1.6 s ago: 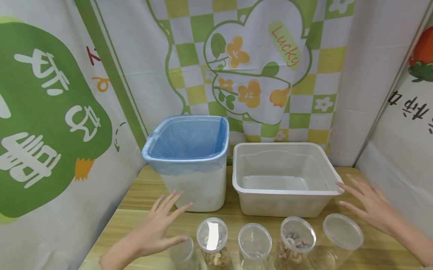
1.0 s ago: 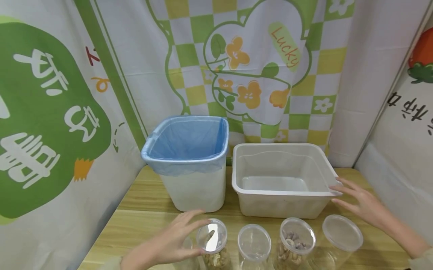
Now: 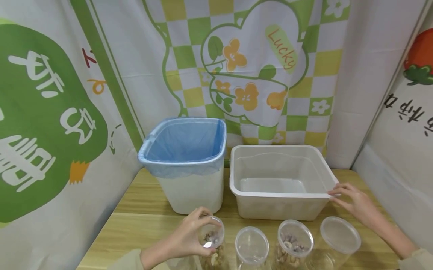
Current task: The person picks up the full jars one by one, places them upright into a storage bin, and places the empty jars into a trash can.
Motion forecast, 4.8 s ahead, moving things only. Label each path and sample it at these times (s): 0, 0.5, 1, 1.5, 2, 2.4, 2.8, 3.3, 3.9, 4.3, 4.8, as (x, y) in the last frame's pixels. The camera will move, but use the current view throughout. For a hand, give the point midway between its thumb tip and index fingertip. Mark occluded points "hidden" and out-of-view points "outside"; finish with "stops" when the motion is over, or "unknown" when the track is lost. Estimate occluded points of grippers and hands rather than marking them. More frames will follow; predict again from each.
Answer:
clear jar of cashews: (213, 250) (214, 223) (218, 195) (233, 173) (248, 156) (258, 157) (264, 164) (261, 174) (254, 180) stops
left hand: (213, 235) (213, 207) (219, 174) (236, 149) (252, 134) (262, 136) (267, 144) (264, 157) (257, 166) stops

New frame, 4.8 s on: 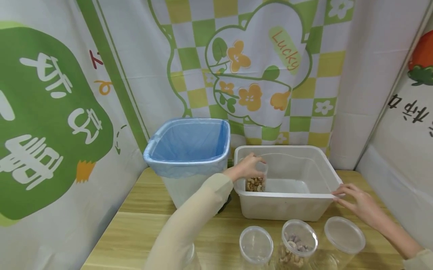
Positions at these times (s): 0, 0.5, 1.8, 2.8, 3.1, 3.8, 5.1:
clear jar of nuts: (295, 251) (295, 251) (295, 251) (296, 251) (300, 241) (301, 212) (289, 159)
left hand: (258, 168) (266, 182) (295, 232) (296, 241) (300, 227) (303, 196) (288, 139)

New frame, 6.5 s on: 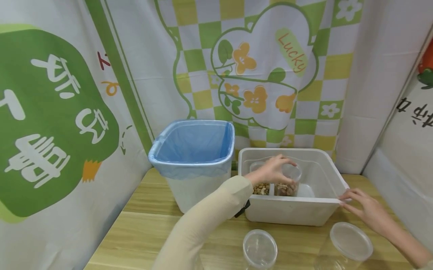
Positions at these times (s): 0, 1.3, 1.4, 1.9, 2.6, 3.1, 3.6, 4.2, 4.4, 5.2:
wide empty clear lidded jar: (342, 254) (342, 254) (342, 254) (342, 254) (342, 254) (342, 254) (342, 254) (342, 254) (341, 252) (330, 245)
left hand: (288, 173) (287, 182) (286, 181) (288, 180) (264, 179) (234, 175) (194, 166) (169, 163) (167, 164) (167, 166)
right hand: (331, 201) (330, 201) (330, 201) (328, 197) (328, 210) (335, 224) (334, 232) (332, 240) (332, 242) (325, 226)

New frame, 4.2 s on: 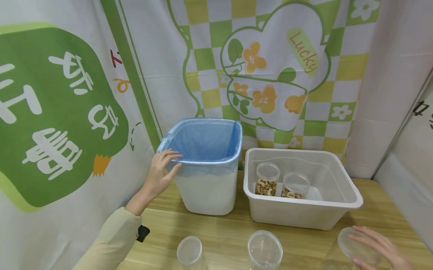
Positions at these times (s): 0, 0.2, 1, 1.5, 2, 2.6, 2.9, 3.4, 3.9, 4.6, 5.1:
wide empty clear lidded jar: (350, 257) (349, 257) (339, 249) (340, 226) (334, 204) (309, 168) (294, 158) (277, 135) (250, 123) (220, 131) (214, 142)
right hand: (340, 244) (340, 247) (333, 229) (338, 208) (339, 182) (319, 145) (307, 131) (290, 106) (259, 93) (221, 104) (211, 119)

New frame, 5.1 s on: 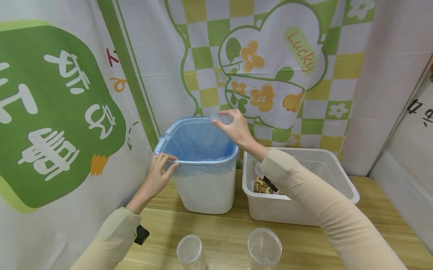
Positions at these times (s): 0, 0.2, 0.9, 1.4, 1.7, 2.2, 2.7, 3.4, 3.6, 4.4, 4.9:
right hand: (210, 118) (208, 121) (210, 137) (218, 155) (225, 169) (237, 202) (253, 225) (260, 245) (259, 248) (260, 255) (256, 246)

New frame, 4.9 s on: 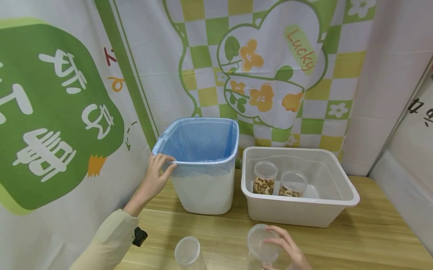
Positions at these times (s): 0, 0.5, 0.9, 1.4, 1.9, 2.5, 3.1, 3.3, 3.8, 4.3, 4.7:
tall empty clear lidded jar: (260, 256) (260, 245) (260, 232) (262, 210) (260, 189) (259, 172) (256, 154) (252, 145) (241, 130) (228, 128) (221, 136)
right hand: (255, 249) (256, 233) (260, 220) (267, 197) (272, 175) (274, 153) (275, 131) (273, 124) (259, 109) (240, 106) (224, 114)

